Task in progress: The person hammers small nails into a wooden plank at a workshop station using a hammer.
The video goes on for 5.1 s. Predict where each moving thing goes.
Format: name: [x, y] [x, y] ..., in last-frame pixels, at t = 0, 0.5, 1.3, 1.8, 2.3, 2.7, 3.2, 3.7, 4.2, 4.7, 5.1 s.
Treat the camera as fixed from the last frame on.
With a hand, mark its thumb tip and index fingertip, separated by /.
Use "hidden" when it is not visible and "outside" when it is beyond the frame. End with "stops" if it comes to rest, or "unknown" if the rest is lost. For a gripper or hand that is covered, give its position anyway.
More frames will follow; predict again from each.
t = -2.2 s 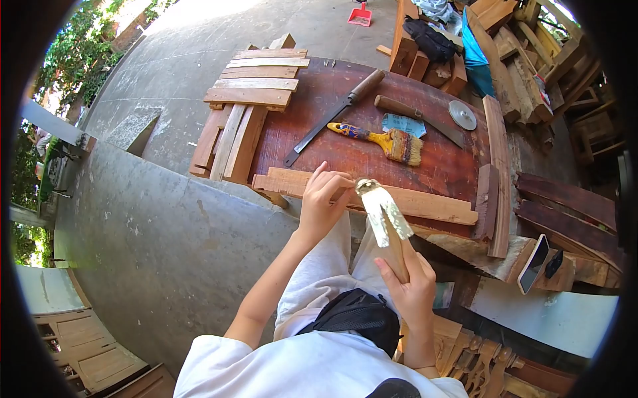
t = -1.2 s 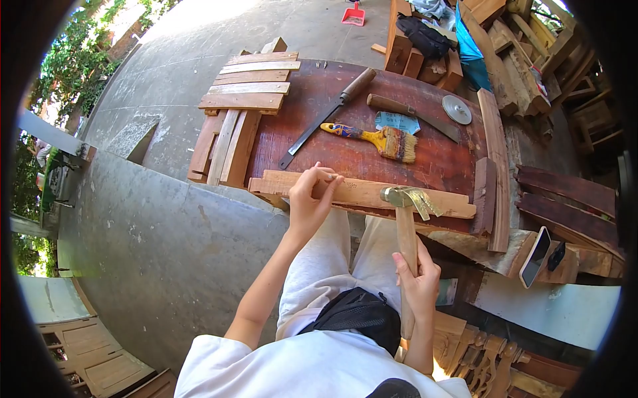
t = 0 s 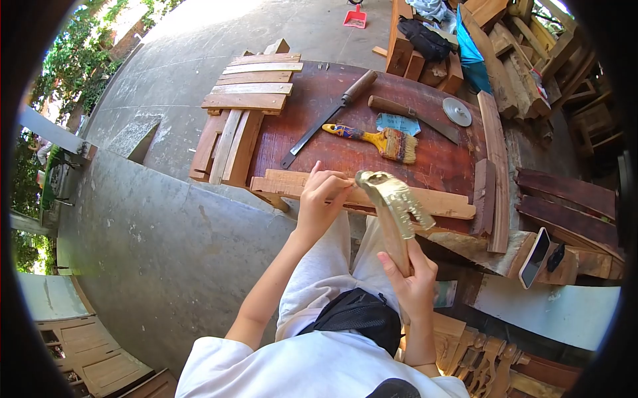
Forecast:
claw hammer with wooden handle: [396, 239] [391, 238] [409, 239] [408, 242] [406, 242] [397, 236] [385, 230] [401, 236] [403, 240] [401, 243] [403, 235]
right hand: [378, 255]/[400, 224] [373, 252]/[395, 222] [395, 254]/[410, 232] [396, 258]/[409, 236] [394, 258]/[408, 235] [380, 248]/[401, 218] [370, 246]/[388, 212] [388, 254]/[402, 231] [390, 257]/[405, 236] [389, 259]/[404, 236] [388, 254]/[406, 228]

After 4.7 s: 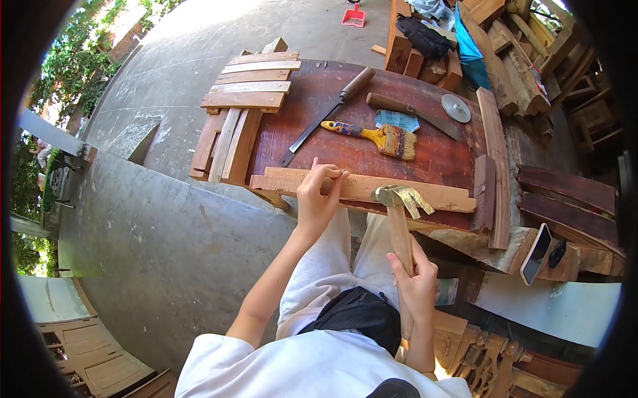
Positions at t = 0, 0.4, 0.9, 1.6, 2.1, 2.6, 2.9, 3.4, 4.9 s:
claw hammer with wooden handle: [401, 240] [403, 231] [390, 229] [414, 237] [410, 239] [411, 239] [409, 239] [410, 239] [396, 234]
right hand: [389, 256]/[404, 232] [388, 250]/[405, 224] [372, 248]/[393, 213] [400, 245]/[410, 226] [398, 246]/[408, 227] [400, 247]/[409, 230] [399, 248]/[408, 230] [397, 250]/[410, 228] [382, 254]/[400, 227]

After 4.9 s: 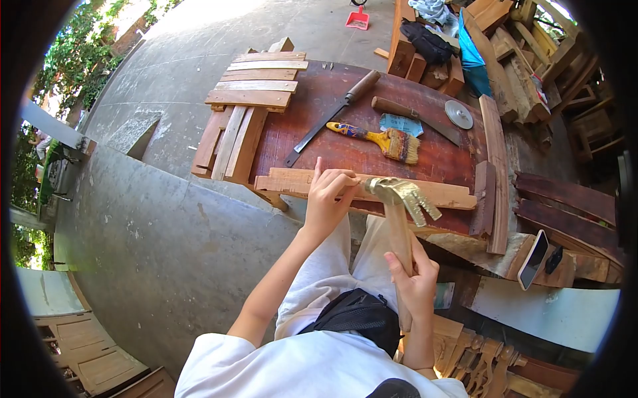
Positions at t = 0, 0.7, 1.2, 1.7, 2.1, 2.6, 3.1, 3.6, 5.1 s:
claw hammer with wooden handle: [400, 237] [416, 245] [406, 200] [386, 148] stops
small metal nail: [360, 180] [335, 164] hidden hidden hidden hidden hidden hidden hidden
left hand: [353, 185]/[352, 185] [335, 168]/[332, 166] [306, 168]/[306, 165] [305, 175]/[310, 172] [308, 169]/[312, 165] [308, 164]/[309, 159] [340, 108]/[338, 105] [436, 144]/[443, 119] outside
right hand: [385, 256]/[403, 229] [406, 256]/[418, 236] [415, 226]/[431, 193] [381, 155]/[366, 138] [381, 156]/[370, 134] [366, 219]/[358, 199] [399, 268]/[396, 258] [383, 261]/[382, 252] [414, 109]/[409, 100]

